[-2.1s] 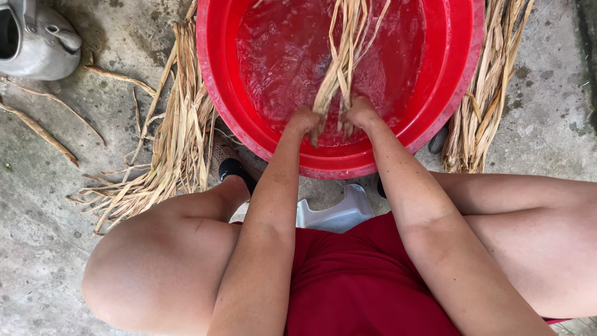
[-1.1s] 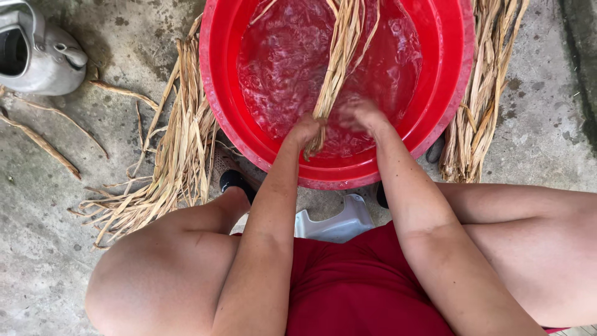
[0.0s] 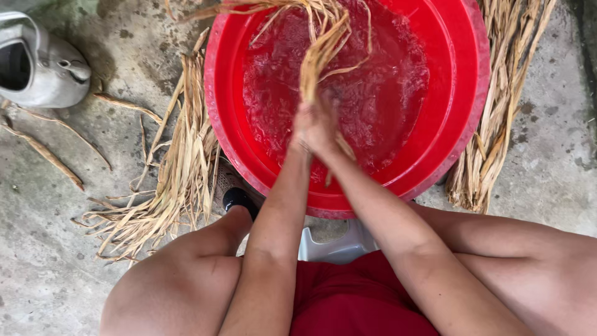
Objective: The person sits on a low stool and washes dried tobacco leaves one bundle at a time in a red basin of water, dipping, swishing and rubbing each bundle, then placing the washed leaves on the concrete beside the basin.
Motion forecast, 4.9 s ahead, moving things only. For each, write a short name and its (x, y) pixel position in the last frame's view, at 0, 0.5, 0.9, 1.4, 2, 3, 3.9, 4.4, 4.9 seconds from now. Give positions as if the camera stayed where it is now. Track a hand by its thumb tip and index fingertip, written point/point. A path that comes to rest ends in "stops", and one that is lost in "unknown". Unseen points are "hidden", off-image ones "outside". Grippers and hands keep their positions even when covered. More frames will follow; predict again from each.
bundle of dried tan leaves: (319, 51) (323, 52) (347, 72) (317, 85) (320, 90) (351, 79) (324, 80) (326, 78) (324, 72)
left hand: (313, 93)/(325, 90) (308, 90)/(326, 88) (350, 135)/(341, 122) (303, 88)/(329, 88) (328, 93)/(340, 98) (356, 8)/(363, 3) (349, 129)/(336, 122) (345, 149)/(340, 139) (340, 132)/(338, 128)
right hand: (317, 93)/(334, 77) (307, 96)/(309, 76) (375, 62)/(358, 76) (311, 93)/(316, 86) (319, 88)/(316, 94) outside (325, 153)/(322, 136) (351, 108)/(349, 107) (346, 127)/(346, 130)

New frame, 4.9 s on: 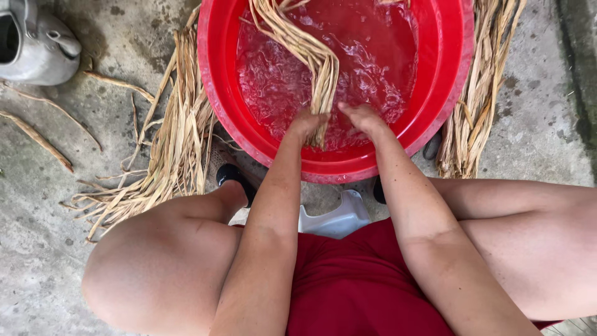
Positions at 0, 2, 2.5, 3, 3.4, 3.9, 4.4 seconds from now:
bundle of dried tan leaves: (315, 54) (494, 67) (480, 51) hidden hidden hidden hidden
bundle of dried tan leaves: hidden hidden hidden hidden hidden (214, 81) (171, 83)
left hand: (332, 114)/(330, 111) outside (102, 29)/outside (91, 108)/(69, 99) (206, 122)/(188, 109) (217, 123)/(205, 116) (184, 118)/(171, 107)
right hand: (338, 107)/(338, 112) (481, 122)/(481, 125) (473, 110)/(497, 102) (470, 63)/(474, 31) (495, 68)/(487, 29) (483, 63)/(472, 31) (490, 51)/(481, 25)

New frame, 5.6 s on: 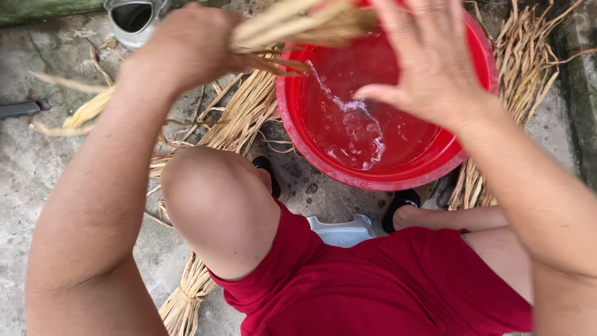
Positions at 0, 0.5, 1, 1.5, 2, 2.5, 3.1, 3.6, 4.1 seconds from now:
bundle of dried tan leaves: (271, 30) (312, 34) (353, 60) (344, 88) (335, 80) (345, 74) (366, 94) (371, 96) (333, 114)
left hand: (255, 71)/(240, 42) (246, 52)/(254, 24) (327, 44)/(327, 17) (357, 134)/(347, 144) (352, 124)/(361, 129) (351, 123)/(359, 134) (367, 125)/(367, 135) (361, 159)/(360, 149) (335, 129)/(347, 121)
right hand: (360, 100)/outside (380, 70)/(383, 54) (378, 113)/(402, 103) (363, 137)/(368, 139) (353, 126)/(352, 129) (351, 122)/(347, 129) (368, 123)/(356, 132) (389, 101)/(379, 114) (337, 109)/(332, 118)

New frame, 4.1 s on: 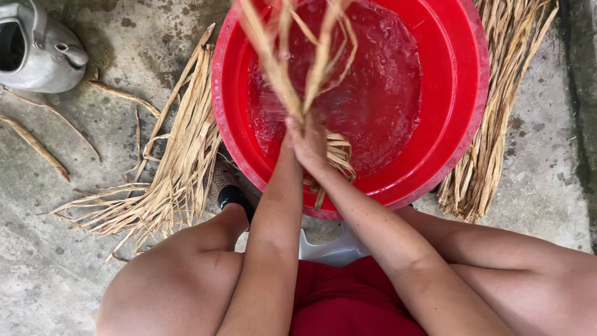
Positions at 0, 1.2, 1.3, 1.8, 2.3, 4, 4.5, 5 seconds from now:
bundle of dried tan leaves: (300, 103) (363, 116) (370, 111) (335, 103) (340, 117) (340, 152) (351, 77) (351, 78)
left hand: (306, 117)/(318, 103) (375, 167)/(374, 158) (369, 156)/(369, 152) (333, 103)/(343, 101) (337, 113)/(341, 111) (363, 81)/(353, 77) (283, 27)/(287, 49) (315, 98)/(324, 105)
right hand: (304, 103)/(301, 110) (345, 97)/(349, 96) (346, 94)/(350, 97) (332, 81)/(338, 73) (340, 98)/(340, 100) (360, 72)/(342, 90) (399, 67)/(400, 84) (356, 92)/(365, 96)

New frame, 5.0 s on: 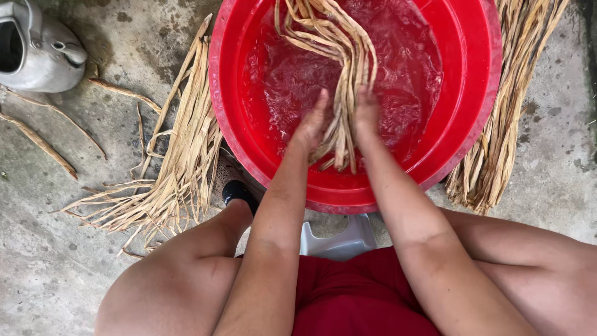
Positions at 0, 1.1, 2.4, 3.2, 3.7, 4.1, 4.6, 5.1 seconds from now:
bundle of dried tan leaves: (354, 65) (355, 71) (338, 69) (341, 71) (342, 67) (344, 53) (337, 72) (345, 86)
left hand: (318, 88)/(328, 95) (333, 107)/(315, 97) (332, 125)/(332, 122) (335, 134)/(334, 127) (344, 149)/(348, 142) (336, 130)/(328, 117) (339, 157)/(333, 153) (304, 165)/(299, 157)
right hand: (361, 81)/(370, 85) (367, 96)/(366, 97) (336, 128)/(339, 125) (334, 132)/(341, 118) (328, 140)/(326, 138) (320, 115)/(320, 124) (327, 92)/(322, 96) (394, 54)/(383, 61)

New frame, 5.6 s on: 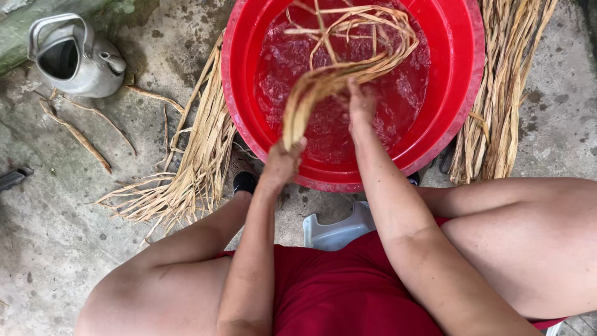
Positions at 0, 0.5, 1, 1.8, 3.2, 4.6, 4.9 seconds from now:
bundle of dried tan leaves: (345, 73) (342, 84) (311, 52) (303, 54) (406, 53) (561, 91) (479, 96)
left hand: (305, 139)/(303, 145) (326, 160)/(319, 159) (267, 140)/(275, 147) (253, 165)/(259, 161) (333, 117)/(330, 123) outside (189, 29)/(174, 1)
right hand: (342, 78)/(342, 88) (305, 109)/(306, 105) (366, 40)/(382, 38) (374, 1)/outside (349, 114)/(350, 122) (533, 121)/(542, 117) (461, 140)/(485, 135)

